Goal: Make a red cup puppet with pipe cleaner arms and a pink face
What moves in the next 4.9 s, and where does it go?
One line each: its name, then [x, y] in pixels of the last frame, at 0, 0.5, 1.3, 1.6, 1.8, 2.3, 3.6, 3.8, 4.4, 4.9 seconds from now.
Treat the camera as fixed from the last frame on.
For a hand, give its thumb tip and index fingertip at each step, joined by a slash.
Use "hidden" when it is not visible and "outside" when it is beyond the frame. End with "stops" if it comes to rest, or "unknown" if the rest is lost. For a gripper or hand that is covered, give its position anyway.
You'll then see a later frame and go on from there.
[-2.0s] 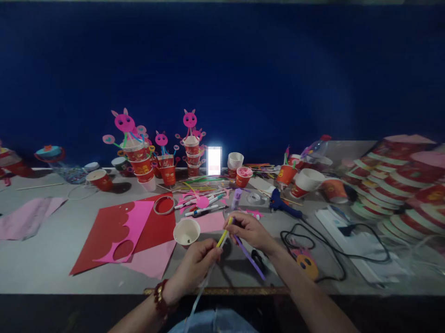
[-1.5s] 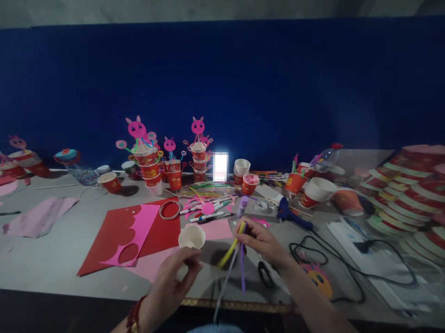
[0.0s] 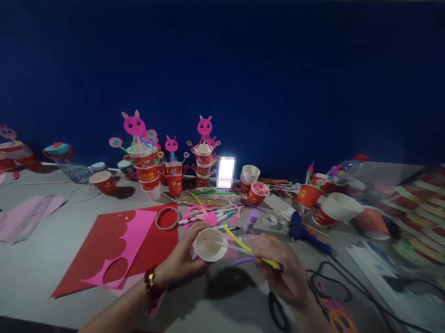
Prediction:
red paper cup: [210, 245] [211, 244] [211, 250] [213, 253] [212, 253] [211, 252] [213, 256] [212, 257] [207, 266] [209, 269]
yellow, purple and white pipe cleaner bundle: [253, 255] [248, 261] [234, 270] [233, 268] [231, 265] [230, 278] [231, 272] [233, 271] [230, 268] [226, 259]
left hand: [206, 258]/[211, 228] [208, 255]/[212, 228] [211, 264]/[213, 233] [211, 267]/[214, 235] [212, 266]/[214, 235] [214, 268]/[216, 236] [219, 276]/[218, 237] [213, 277]/[218, 241] [199, 243]/[214, 239] [201, 245]/[216, 236]
right hand: [257, 258]/[252, 256] [251, 266]/[244, 265] [241, 280]/[232, 277] [244, 277]/[235, 276] [237, 272]/[226, 267] [217, 292]/[212, 268] [214, 278]/[207, 260] [215, 279]/[205, 259] [211, 284]/[207, 252] [213, 268]/[214, 249]

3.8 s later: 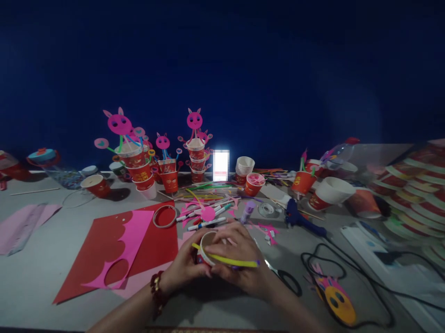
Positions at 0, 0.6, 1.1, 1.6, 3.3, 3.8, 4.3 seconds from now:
red paper cup: [209, 250] [206, 259] [208, 261] [208, 258] [210, 252] [214, 265] [211, 264]
yellow, purple and white pipe cleaner bundle: [230, 262] [227, 259] [223, 251] [219, 245] [221, 241] stops
left hand: [211, 269]/[215, 234] [197, 237]/[212, 232] [198, 240]/[213, 230] [190, 240]/[208, 230] [193, 233]/[209, 228] [205, 256]/[223, 241] [211, 264]/[219, 240]
right hand: [212, 271]/[202, 253] [208, 277]/[203, 246] [211, 260]/[211, 243] [225, 251]/[226, 250] [222, 251]/[227, 255] [226, 236]/[225, 239] [222, 241]/[222, 241]

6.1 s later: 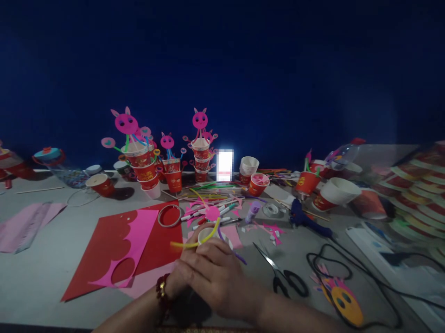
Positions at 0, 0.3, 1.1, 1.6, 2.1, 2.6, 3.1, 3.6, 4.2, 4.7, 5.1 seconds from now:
red paper cup: [213, 249] [214, 252] [218, 263] [220, 268] [232, 273] [229, 270] [224, 277] [222, 280] [219, 280] [221, 273] [224, 270]
yellow, purple and white pipe cleaner bundle: [216, 231] [220, 231] [221, 232] [221, 232] [228, 234] [224, 234] [222, 240] stops
right hand: [187, 279]/[175, 271] [229, 229]/[223, 217] [221, 224]/[223, 225] [221, 228]/[224, 229] [228, 228]/[226, 228] [223, 228]/[225, 231] [222, 230]/[221, 232] [222, 229]/[223, 239] [221, 230]/[222, 238] [221, 226]/[225, 230] [219, 228]/[226, 230]

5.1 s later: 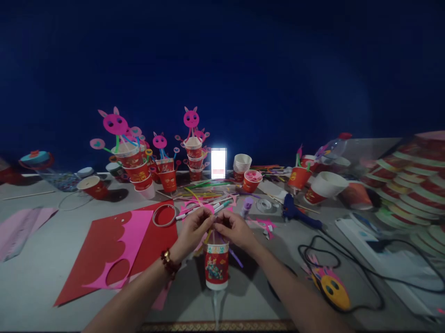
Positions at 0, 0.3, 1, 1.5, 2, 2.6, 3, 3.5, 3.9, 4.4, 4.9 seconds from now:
red paper cup: [217, 265] [213, 265] [218, 256] [212, 238] [212, 234] [219, 239] [223, 239] [221, 240] [218, 240] [214, 243] [209, 240]
yellow, purple and white pipe cleaner bundle: [213, 233] [214, 233] [218, 222] [209, 212] [211, 207] [227, 215] [231, 213] [228, 213] [224, 215] [222, 215] [212, 212]
left hand: [217, 215]/[213, 220] [216, 217]/[213, 223] [216, 251]/[218, 224] [209, 240]/[200, 205] [212, 241]/[209, 222] [223, 256]/[223, 230] [233, 252]/[230, 226] [225, 244]/[223, 222] [218, 241]/[217, 220] [214, 238]/[212, 220] [205, 238]/[204, 222]
right hand: [212, 225]/[219, 226] [211, 228]/[220, 227] [215, 226]/[215, 222] [219, 234]/[215, 215] [219, 229]/[216, 209] [221, 217]/[221, 221] [225, 215]/[228, 224] [220, 217]/[225, 223] [218, 216]/[219, 223] [218, 215]/[222, 223] [233, 245]/[225, 237]

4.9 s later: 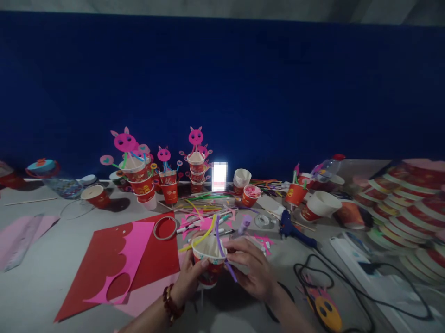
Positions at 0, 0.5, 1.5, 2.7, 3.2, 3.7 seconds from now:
red paper cup: [209, 259] [207, 259] [209, 256] [206, 241] [216, 247] [214, 248]
blue hot glue gun: [290, 228] [290, 228] [290, 228] [290, 228] [288, 226] [309, 222]
left hand: [206, 257]/[204, 239] [204, 258]/[206, 236] [205, 261]/[207, 238] [210, 252]/[212, 260] [217, 259]/[219, 268] [216, 257]/[218, 264]
right hand: [232, 266]/[226, 260] [235, 268]/[228, 264] [230, 261]/[225, 259] [283, 231]/[280, 221] [295, 234]/[291, 223] [306, 234]/[301, 222]

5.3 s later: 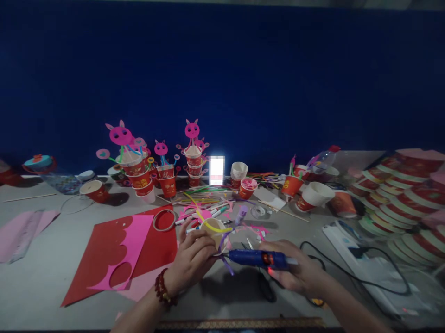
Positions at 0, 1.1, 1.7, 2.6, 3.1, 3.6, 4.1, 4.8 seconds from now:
red paper cup: [214, 240] [213, 238] [215, 239] [214, 243] [214, 243] [214, 243] [214, 245] [210, 266]
yellow, purple and white pipe cleaner bundle: [222, 233] [222, 232] [220, 228] [223, 233] [222, 232] [222, 232] [219, 231] [212, 234]
blue hot glue gun: [259, 259] [284, 251] [284, 221] stops
left hand: [217, 249]/[219, 253] [216, 248]/[217, 254] [215, 249]/[216, 255] [218, 253]/[217, 258] [215, 251]/[217, 258] [213, 250]/[215, 255] [210, 256]/[209, 254] [197, 253]/[195, 248]
right hand: [268, 268]/[271, 269] [286, 259]/[273, 261] [290, 227]/[287, 219] [227, 261]/[223, 256] [224, 258]/[222, 255] [223, 258]/[221, 256] [232, 254]/[233, 239] [223, 248]/[216, 226]

